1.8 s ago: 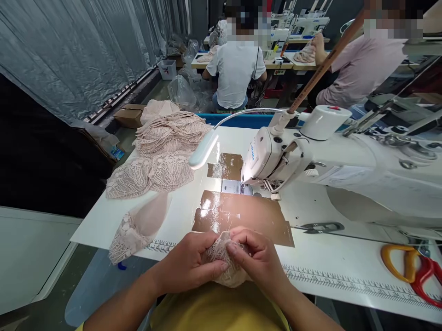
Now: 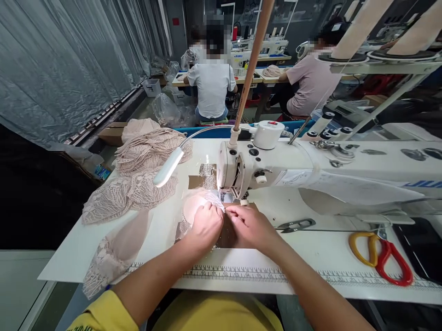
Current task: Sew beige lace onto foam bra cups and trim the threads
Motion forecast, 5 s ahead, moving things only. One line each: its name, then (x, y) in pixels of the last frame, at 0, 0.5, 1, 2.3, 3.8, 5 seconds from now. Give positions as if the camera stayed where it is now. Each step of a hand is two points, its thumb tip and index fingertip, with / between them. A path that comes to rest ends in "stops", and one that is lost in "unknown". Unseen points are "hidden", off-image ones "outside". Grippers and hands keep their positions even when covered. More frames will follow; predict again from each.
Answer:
beige lace foam bra cup: (200, 213) (206, 222) (205, 203) (185, 233) (173, 233) (125, 253)
beige lace foam bra cup: (121, 248) (121, 248) (121, 248) (136, 232) (250, 251) (214, 270)
left hand: (218, 213)/(221, 219) (222, 212)/(224, 213) (217, 205)/(225, 201) (121, 232)/(123, 225) (179, 278)/(178, 237) (196, 287)/(186, 241)
right hand: (235, 216)/(226, 215) (234, 217)/(223, 213) (234, 214)/(221, 203) (228, 215)/(223, 209) (245, 301)/(248, 309) (240, 282)/(231, 284)

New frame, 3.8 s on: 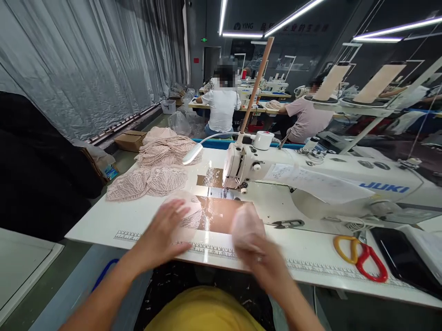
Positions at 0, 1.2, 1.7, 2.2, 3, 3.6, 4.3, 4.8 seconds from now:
beige lace foam bra cup: (184, 211) (139, 223) stops
beige lace foam bra cup: (247, 230) (214, 246) (223, 265) (228, 261) (208, 262) (218, 262) (213, 259) (215, 250)
left hand: (188, 242)/(190, 211) (201, 251)/(198, 211) (209, 253)/(225, 235) (205, 266)/(215, 256) (193, 230)/(206, 231) (212, 269)/(218, 248) (213, 249)/(214, 245) (215, 226)/(214, 230)
right hand: (241, 248)/(243, 258) (237, 243)/(231, 240) (223, 246)/(225, 252) (225, 243)/(224, 247) (224, 244)/(227, 254) (224, 239)/(232, 252) (215, 236)/(217, 243) (221, 222)/(223, 230)

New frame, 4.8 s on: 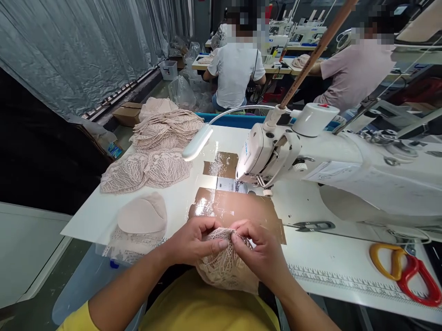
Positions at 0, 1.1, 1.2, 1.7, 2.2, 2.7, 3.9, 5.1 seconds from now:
beige lace foam bra cup: (225, 262) (212, 194) (214, 195) (215, 194) (217, 186) (216, 183) (218, 227) (218, 216)
left hand: (227, 243)/(224, 241) (231, 199)/(234, 208) (233, 206)/(237, 213) (236, 199)/(238, 199) (235, 195)/(240, 192) (228, 191)/(235, 183) (224, 197)/(218, 190) (224, 205)/(237, 192)
right hand: (234, 234)/(237, 245) (253, 205)/(244, 207) (250, 206)/(238, 207) (246, 207)/(235, 200) (248, 206)/(235, 194) (250, 207)/(235, 195) (242, 210)/(234, 211) (248, 204)/(237, 199)

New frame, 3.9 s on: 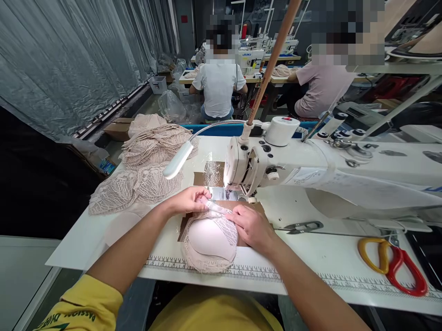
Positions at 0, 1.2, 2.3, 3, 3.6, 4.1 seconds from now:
beige lace foam bra cup: (210, 239) (210, 227) (200, 215) (200, 210) stops
left hand: (213, 208)/(208, 201) (215, 215)/(228, 201) (215, 210)/(209, 217) (215, 226)/(223, 226) (213, 218)/(223, 217) (216, 225)/(226, 225)
right hand: (233, 219)/(226, 220) (239, 212)/(229, 208) (241, 230)/(231, 228) (242, 234)/(227, 226) (242, 234)/(226, 227) (241, 236)/(227, 230)

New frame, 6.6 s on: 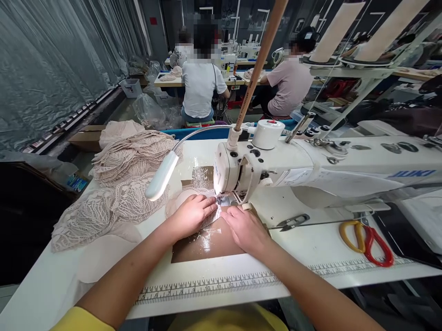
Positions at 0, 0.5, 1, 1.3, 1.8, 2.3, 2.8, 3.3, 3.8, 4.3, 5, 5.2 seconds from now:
beige lace foam bra cup: (193, 206) (191, 198) (192, 197) (202, 233) (203, 234) (203, 230) (201, 224) (202, 222) (201, 212) (198, 202) stops
left hand: (209, 214)/(218, 207) (210, 209)/(221, 203) (207, 207)/(214, 200) (213, 220)/(208, 217) (212, 226)/(209, 226) (211, 224)/(208, 225) (213, 227)/(212, 228) (214, 222)/(221, 218) (212, 218)/(221, 210) (213, 214)/(220, 207) (215, 223)/(221, 215) (213, 220)/(221, 215)
right hand: (232, 220)/(222, 216) (232, 216)/(219, 209) (231, 214)/(220, 207) (233, 213)/(221, 209) (235, 214)/(222, 213) (234, 217)/(221, 215) (234, 218)/(221, 217) (234, 218)/(222, 213) (232, 215)/(220, 207) (233, 216)/(220, 207) (233, 214)/(221, 207) (233, 217)/(219, 210)

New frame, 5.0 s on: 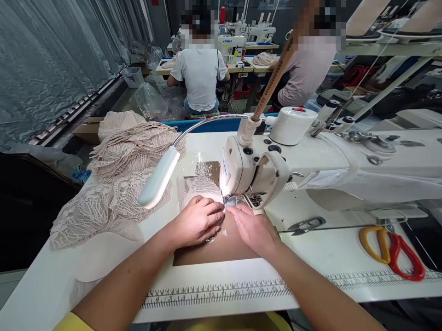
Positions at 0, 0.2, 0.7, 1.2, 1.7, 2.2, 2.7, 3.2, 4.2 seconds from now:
beige lace foam bra cup: (200, 200) (201, 201) (200, 201) (198, 201) (198, 202) (197, 202) (196, 201) (195, 200) (193, 183)
left hand: (220, 225)/(227, 216) (218, 223)/(226, 216) (221, 222)/(226, 214) (220, 226)/(219, 224) (219, 226)/(222, 224) (221, 225)/(219, 225) (222, 223)/(225, 221) (221, 224)/(225, 220) (205, 198)/(211, 190)
right hand: (240, 216)/(227, 207) (239, 218)/(225, 211) (238, 217)/(225, 209) (240, 221)/(224, 216) (239, 222)/(225, 218) (240, 216)/(227, 208) (237, 218)/(223, 211) (239, 221)/(225, 216) (236, 216)/(223, 211)

